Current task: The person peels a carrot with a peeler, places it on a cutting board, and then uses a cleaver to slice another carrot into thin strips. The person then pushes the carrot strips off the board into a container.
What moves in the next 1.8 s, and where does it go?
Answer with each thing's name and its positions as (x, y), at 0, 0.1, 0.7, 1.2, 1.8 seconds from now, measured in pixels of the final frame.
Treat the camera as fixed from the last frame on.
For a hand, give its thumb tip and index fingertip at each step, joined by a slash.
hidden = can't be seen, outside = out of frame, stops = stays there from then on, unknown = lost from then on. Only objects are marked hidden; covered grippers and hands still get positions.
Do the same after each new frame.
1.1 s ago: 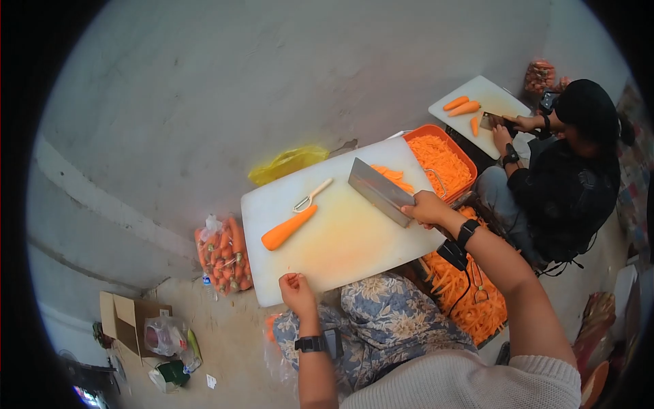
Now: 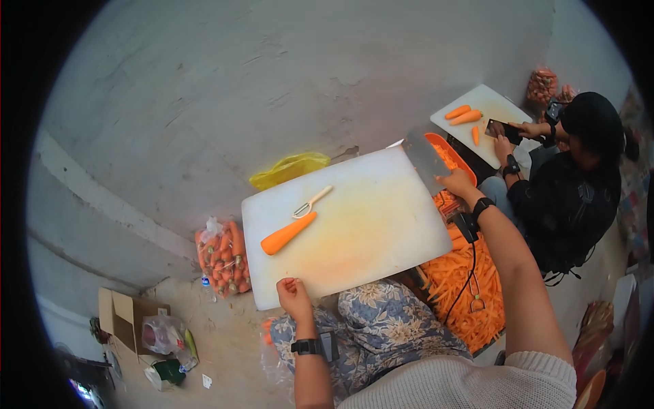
steel cleaver: (427, 164) (430, 160) (365, 225) (417, 181) (388, 211)
left hand: (296, 279)/(292, 280) (296, 279)/(292, 280) (295, 280)/(291, 280) (297, 279)/(292, 279) (283, 250)/(271, 248)
right hand: (435, 178)/(445, 186) (438, 176)/(448, 186) (389, 241)/(399, 245) (431, 199)/(443, 208) (412, 231)/(423, 232)

